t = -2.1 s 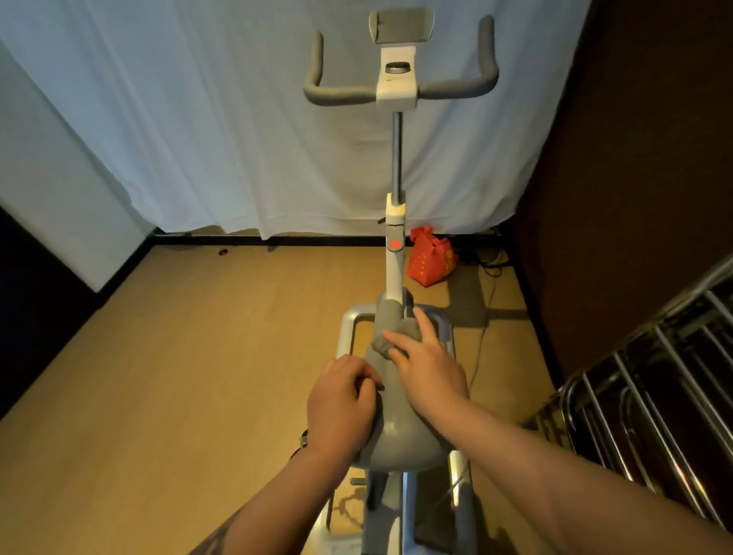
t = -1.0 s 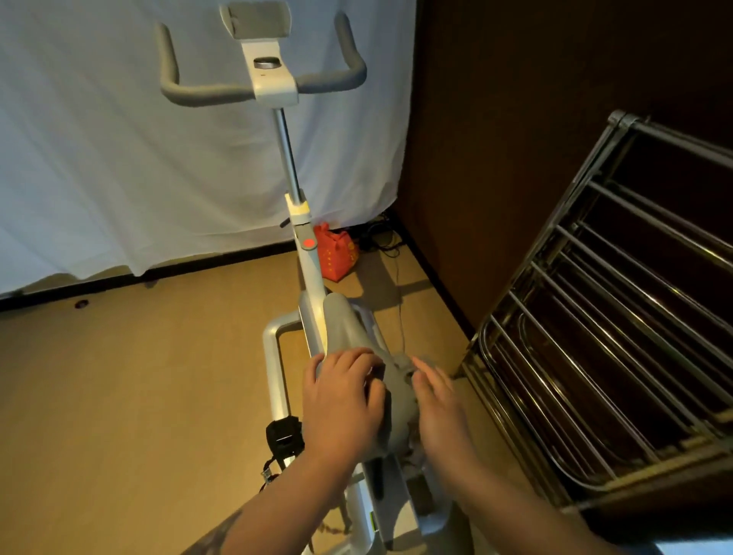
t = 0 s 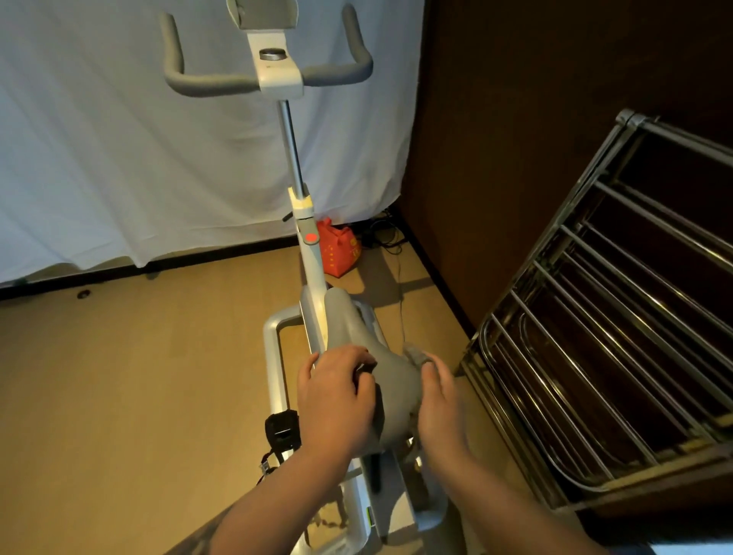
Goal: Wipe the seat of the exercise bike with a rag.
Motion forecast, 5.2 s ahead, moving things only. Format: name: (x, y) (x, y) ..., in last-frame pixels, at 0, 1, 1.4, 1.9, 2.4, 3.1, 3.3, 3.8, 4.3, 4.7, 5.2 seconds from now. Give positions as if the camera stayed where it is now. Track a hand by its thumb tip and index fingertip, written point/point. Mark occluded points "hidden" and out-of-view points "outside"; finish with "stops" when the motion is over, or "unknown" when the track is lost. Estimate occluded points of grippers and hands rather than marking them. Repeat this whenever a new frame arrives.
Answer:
gray cloth rag: (416, 366) (380, 372) (385, 392) (392, 376) (384, 363) (367, 326) (364, 325) (333, 306) (325, 319) (331, 324) (316, 321)
left hand: (362, 370)/(379, 361) (346, 371)/(372, 353) (347, 371)/(370, 354) (347, 373)/(370, 359) (351, 374)/(370, 346) (353, 369)/(359, 352) (356, 353)/(354, 335) (340, 370)/(347, 359) (347, 369)/(352, 365) (350, 364)/(355, 368) (349, 365)/(356, 370)
right hand: (426, 364)/(421, 351) (385, 381)/(365, 356) (393, 378)/(382, 339) (380, 399)/(375, 361) (390, 357)/(393, 332) (365, 338)/(377, 323) (362, 354)/(368, 314) (327, 315)/(318, 283) (322, 323)/(315, 330) (339, 344)/(317, 352) (312, 317)/(316, 330)

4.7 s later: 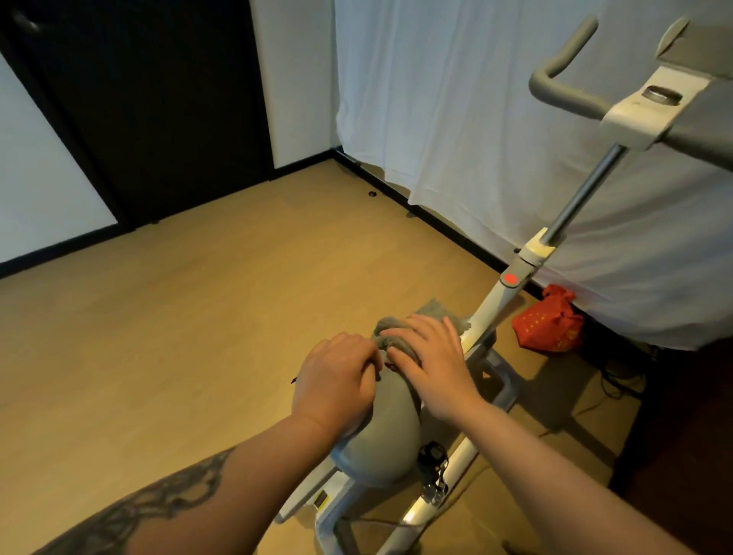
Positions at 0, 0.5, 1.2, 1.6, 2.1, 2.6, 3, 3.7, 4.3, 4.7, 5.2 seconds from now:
gray cloth rag: (407, 330) (406, 318) (418, 351) (434, 334) (431, 345) (411, 433) (389, 482) (295, 495) (307, 506) (304, 483) (294, 501)
left hand: (372, 363)/(375, 373) (370, 362)/(375, 375) (375, 373)/(380, 375) (374, 370)/(380, 377) (374, 372)/(381, 381) (368, 373)/(388, 378) (323, 400)/(359, 377) (272, 477)/(306, 450) (276, 462)/(310, 456) (294, 469)/(305, 470) (311, 465)/(332, 445)
right hand: (390, 346)/(379, 336) (406, 311)/(401, 325) (402, 365)/(415, 333) (427, 335)/(451, 314) (422, 353)/(449, 330) (398, 434)/(425, 414) (350, 489)/(399, 479) (257, 488)/(297, 465) (304, 499)/(333, 490) (296, 486)/(326, 468) (298, 499)/(334, 488)

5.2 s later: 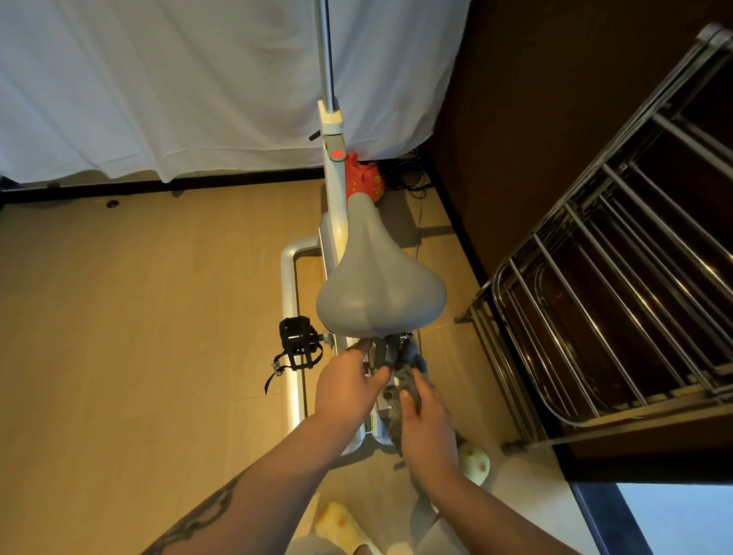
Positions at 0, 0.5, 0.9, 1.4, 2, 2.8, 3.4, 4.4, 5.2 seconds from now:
gray cloth rag: (402, 395) (401, 377) (398, 391) (411, 399) (397, 279) (363, 256) (376, 261) (405, 251) (404, 246)
left hand: (389, 364)/(383, 343) (385, 368)/(385, 336) (359, 395)/(368, 365) (360, 387)/(382, 369) (326, 350)/(325, 324) (330, 323)/(322, 299) (348, 317)/(341, 290) (372, 255)/(357, 237) (373, 262)/(357, 240)
right hand: (404, 388)/(410, 360) (390, 405)/(386, 373) (388, 432)/(378, 385) (401, 382)/(403, 380) (391, 306)/(378, 268) (361, 290)/(328, 268) (386, 277)/(352, 256) (401, 263)/(399, 227) (403, 243)/(396, 255)

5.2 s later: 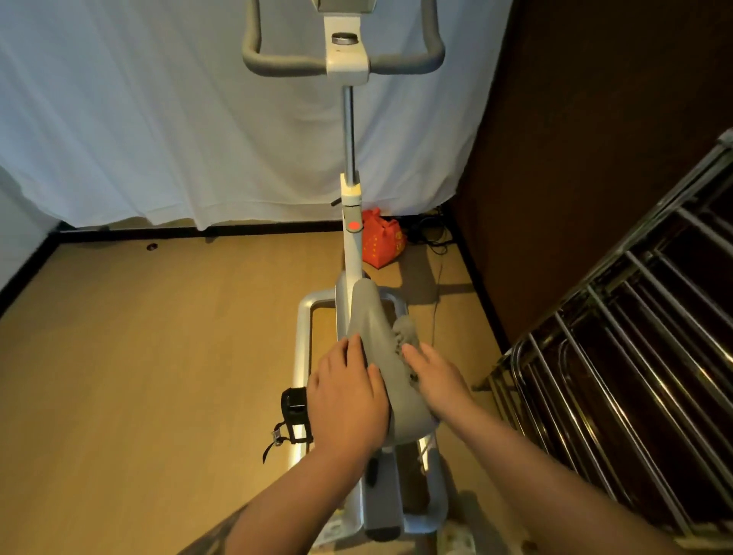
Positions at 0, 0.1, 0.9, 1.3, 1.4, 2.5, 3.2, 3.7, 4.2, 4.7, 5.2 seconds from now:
gray cloth rag: (405, 341) (408, 343) (387, 331) (398, 340) (400, 346) (370, 328) (370, 329) (374, 351) (387, 361) (409, 364) (412, 380)
left hand: (371, 362)/(357, 334) (370, 360)/(357, 331) (347, 348)/(358, 349) (341, 354)/(349, 339) (342, 354)/(350, 339) (350, 359)/(357, 349) (337, 359)/(352, 348) (336, 355)/(349, 347) (336, 357)/(351, 346) (337, 355)/(349, 344) (334, 362)/(351, 350)
right hand: (403, 341)/(398, 347) (404, 342)/(399, 354) (371, 360)/(392, 320) (384, 384)/(383, 331) (387, 362)/(386, 315) (353, 344)/(362, 301) (361, 335)/(379, 293) (365, 345)/(392, 310) (391, 345)/(407, 330) (388, 363)/(408, 341) (415, 356)/(411, 351)

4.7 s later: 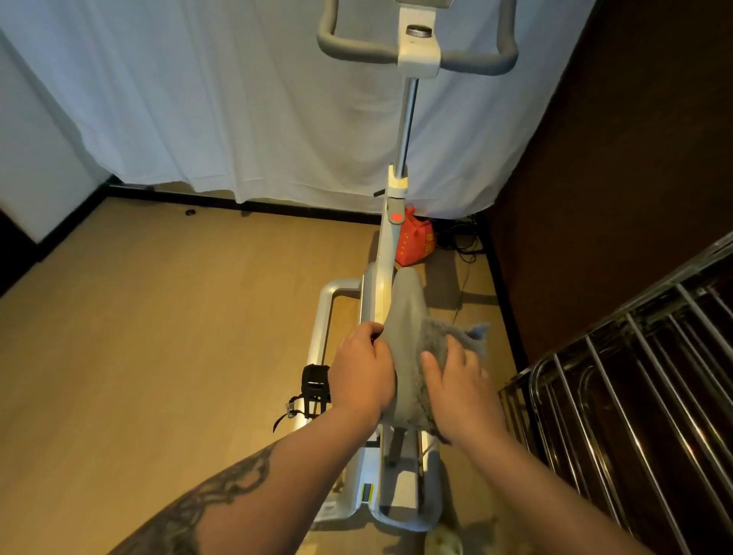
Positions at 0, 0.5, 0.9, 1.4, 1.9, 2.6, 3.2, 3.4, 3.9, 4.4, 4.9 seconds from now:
gray cloth rag: (447, 355) (445, 372) (417, 333) (388, 285) (381, 311) (379, 320) (369, 328) (375, 338) (345, 357) (339, 376) (369, 369)
left hand: (377, 334)/(389, 327) (374, 340)/(392, 332) (388, 335)/(391, 331) (363, 349)/(371, 336) (365, 348)/(378, 341) (364, 352)/(380, 343) (349, 355)/(353, 343) (342, 347)/(342, 342) (321, 386)/(347, 369) (300, 385)/(340, 384) (323, 372)/(347, 374)
right hand: (427, 350)/(446, 334) (452, 349)/(447, 344) (416, 326)/(433, 312) (384, 280)/(383, 272) (373, 308)/(374, 314) (370, 319)/(385, 328) (365, 321)/(371, 331) (382, 334)/(378, 344) (338, 355)/(359, 365) (339, 376)/(355, 381) (351, 431)/(340, 401)

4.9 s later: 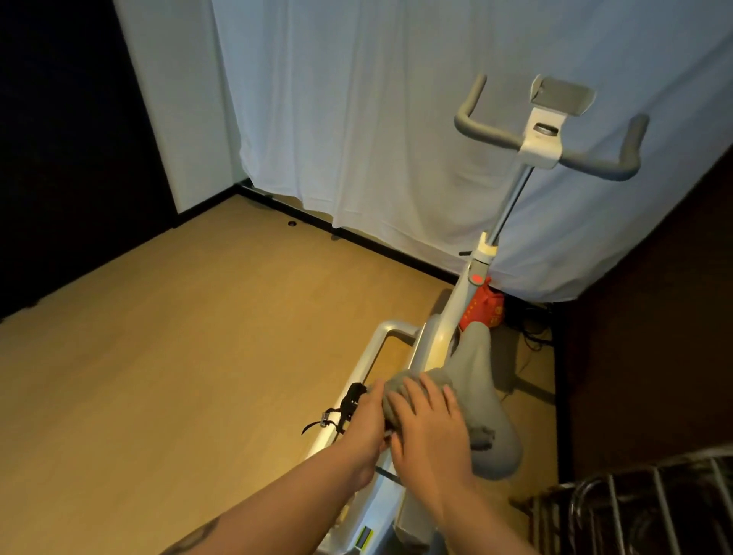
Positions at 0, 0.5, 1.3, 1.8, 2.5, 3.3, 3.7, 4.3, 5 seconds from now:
gray cloth rag: (424, 395) (410, 380) (398, 405) (425, 368) (419, 387) (413, 386) (414, 395) (414, 393) (420, 378)
left hand: (383, 381)/(400, 394) (395, 381)/(414, 391) (402, 386)/(404, 394) (409, 389)/(416, 388) (412, 378)/(413, 385) (431, 391)/(415, 386) (417, 407)/(413, 395) (405, 410)/(407, 399) (423, 393)/(415, 381)
right hand: (392, 442)/(390, 412) (401, 375)/(406, 380) (396, 423)/(390, 406) (428, 363)/(424, 368) (407, 375)/(397, 377) (414, 399)/(397, 387) (411, 399)/(402, 379) (419, 387)/(410, 376) (432, 371)/(419, 365)

